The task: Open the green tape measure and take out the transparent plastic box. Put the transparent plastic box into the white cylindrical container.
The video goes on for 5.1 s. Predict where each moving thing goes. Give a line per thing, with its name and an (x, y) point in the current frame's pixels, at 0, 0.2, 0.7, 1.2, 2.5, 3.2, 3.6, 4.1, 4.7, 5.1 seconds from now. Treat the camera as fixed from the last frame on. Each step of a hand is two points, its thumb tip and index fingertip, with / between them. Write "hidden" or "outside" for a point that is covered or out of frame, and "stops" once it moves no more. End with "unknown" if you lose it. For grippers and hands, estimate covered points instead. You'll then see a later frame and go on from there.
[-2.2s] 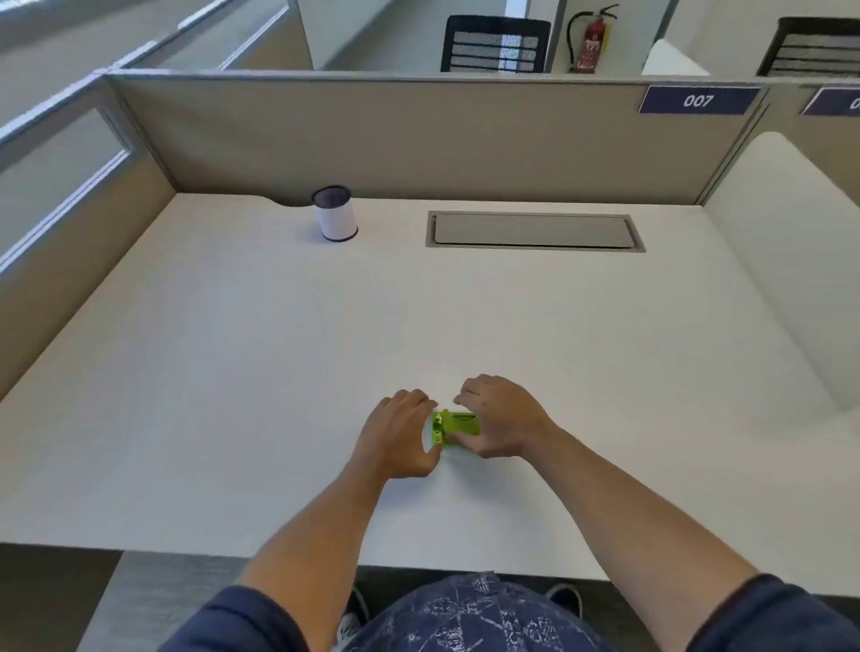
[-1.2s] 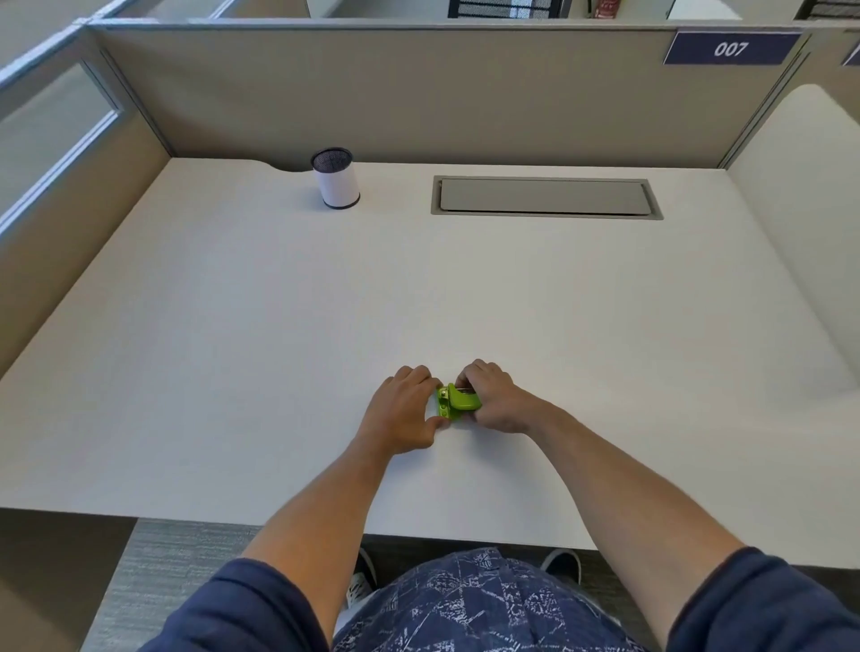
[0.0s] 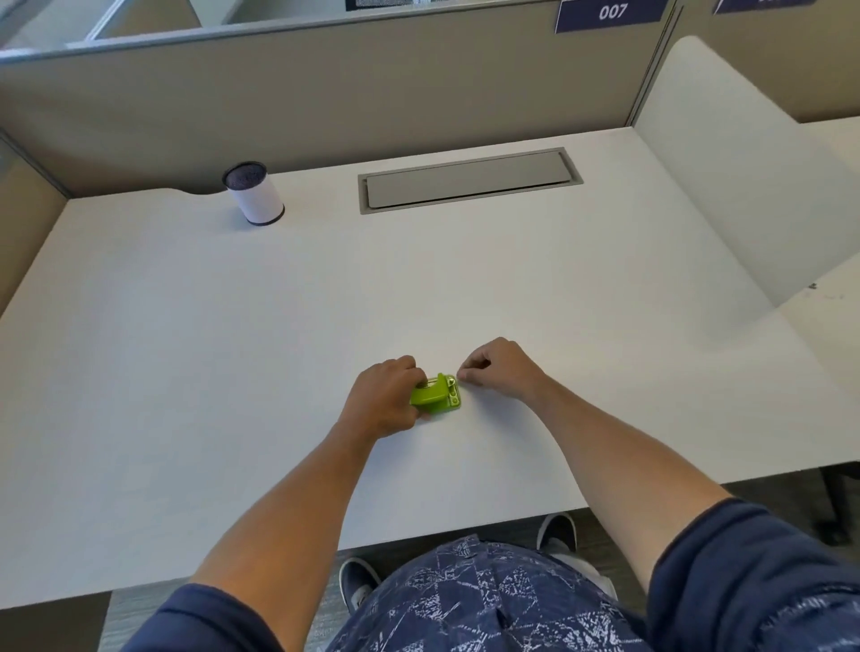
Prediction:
green plastic tape measure (hole-punch-like body): (435, 395) (436, 396) (433, 396) (434, 394) (447, 364) (521, 362) (516, 369) hidden hidden hidden
transparent plastic box: hidden hidden hidden hidden (428, 402) (437, 397) (436, 398) (439, 356) (387, 285) (341, 227)
left hand: (430, 412)/(421, 386) (428, 414)/(420, 385) (422, 412)/(419, 384) (424, 411)/(419, 381) (434, 383)/(437, 353) (436, 421)/(429, 381) (433, 416)/(427, 383) (427, 375)/(425, 345) (383, 304)/(383, 274) (336, 245)/(326, 209)
right hand: (463, 375)/(463, 377) (456, 376)/(461, 380) (458, 375)/(462, 379) (462, 417)/(452, 379) (451, 375)/(454, 358) (518, 373)/(540, 364) (493, 388)/(534, 370) (452, 339)/(458, 350) (406, 290)/(404, 295) (365, 232)/(366, 237)

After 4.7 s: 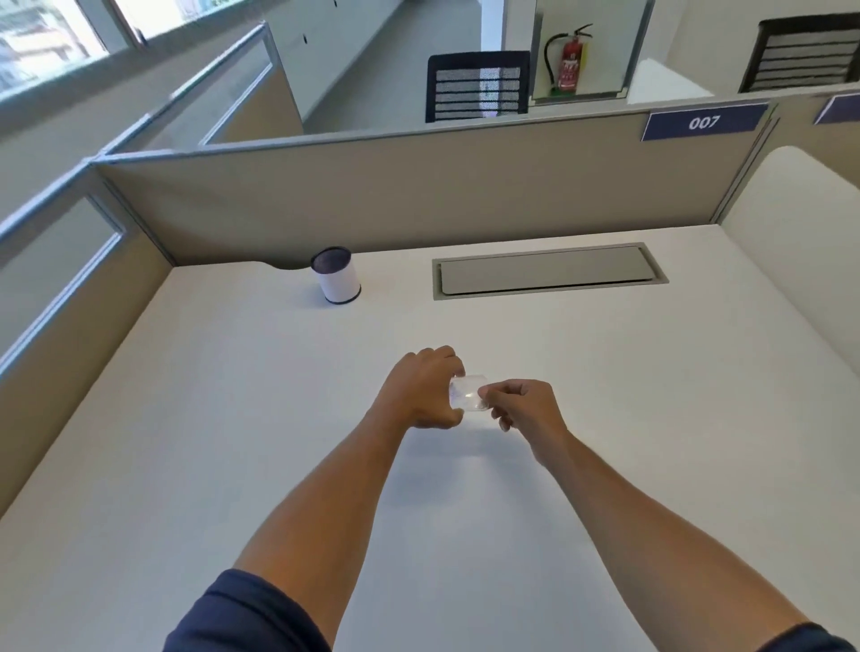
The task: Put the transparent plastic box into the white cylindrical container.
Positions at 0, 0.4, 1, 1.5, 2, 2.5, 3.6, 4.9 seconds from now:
transparent plastic box: (468, 393) (423, 325) (371, 260) (335, 246) (323, 257) (325, 258) (328, 257) (406, 297)
left hand: (462, 411)/(462, 376) (416, 342)/(409, 305) (347, 286)/(312, 278) (356, 271)/(308, 259) (346, 266)/(323, 260) (346, 264)/(321, 259) (350, 265)/(319, 254) (395, 321)/(380, 288)
right hand: (485, 397)/(483, 402) (445, 330)/(446, 335) (395, 263)/(397, 268) (360, 241)/(358, 241) (338, 250)/(339, 253) (338, 252)/(340, 254) (347, 246)/(345, 253) (433, 307)/(433, 286)

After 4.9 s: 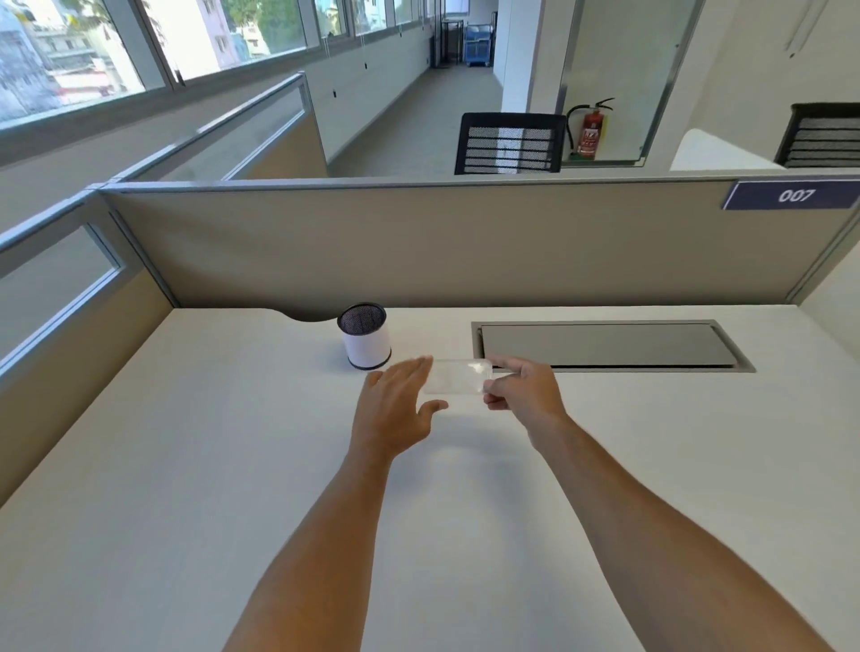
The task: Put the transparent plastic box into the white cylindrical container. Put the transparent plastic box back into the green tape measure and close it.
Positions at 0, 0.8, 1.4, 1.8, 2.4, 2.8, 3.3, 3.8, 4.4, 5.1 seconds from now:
transparent plastic box: (457, 376) (559, 622) outside outside outside outside outside outside outside hidden
left hand: (441, 406)/(424, 362) (541, 648)/(520, 577) outside/(536, 628) outside/(538, 628) outside/(538, 630) outside/(534, 627) outside/(525, 641) outside/(523, 639) outside/(523, 650) outside/(534, 649)
right hand: (490, 391)/(488, 363) outside/(601, 589) outside outside/(710, 618) outside outside/(615, 618) outside outside outside/(549, 651) outside/(565, 628)

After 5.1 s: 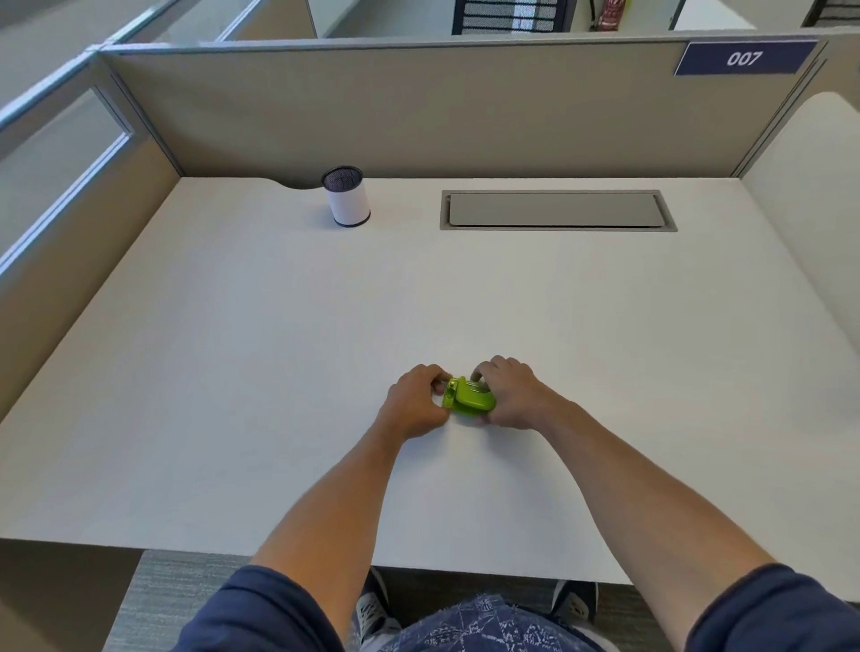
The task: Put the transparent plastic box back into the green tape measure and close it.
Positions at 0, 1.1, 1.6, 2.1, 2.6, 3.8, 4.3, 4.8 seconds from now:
green plastic tape measure (hole-punch-like body): (469, 395) (468, 351) (480, 349) (486, 350) (477, 359) (483, 360) (488, 365) (479, 373)
left hand: (444, 412)/(450, 388) (434, 368)/(445, 360) (449, 354)/(451, 348) (459, 346)/(456, 347) (439, 357)/(445, 351) (451, 348)/(454, 357) (459, 373)/(461, 367) (441, 388)/(449, 379)
right hand: (471, 421)/(475, 381) (495, 359)/(490, 348) (508, 362)/(501, 322) (503, 373)/(502, 333) (497, 377)/(498, 360) (515, 366)/(501, 349) (503, 374)/(500, 363) (494, 378)/(498, 377)

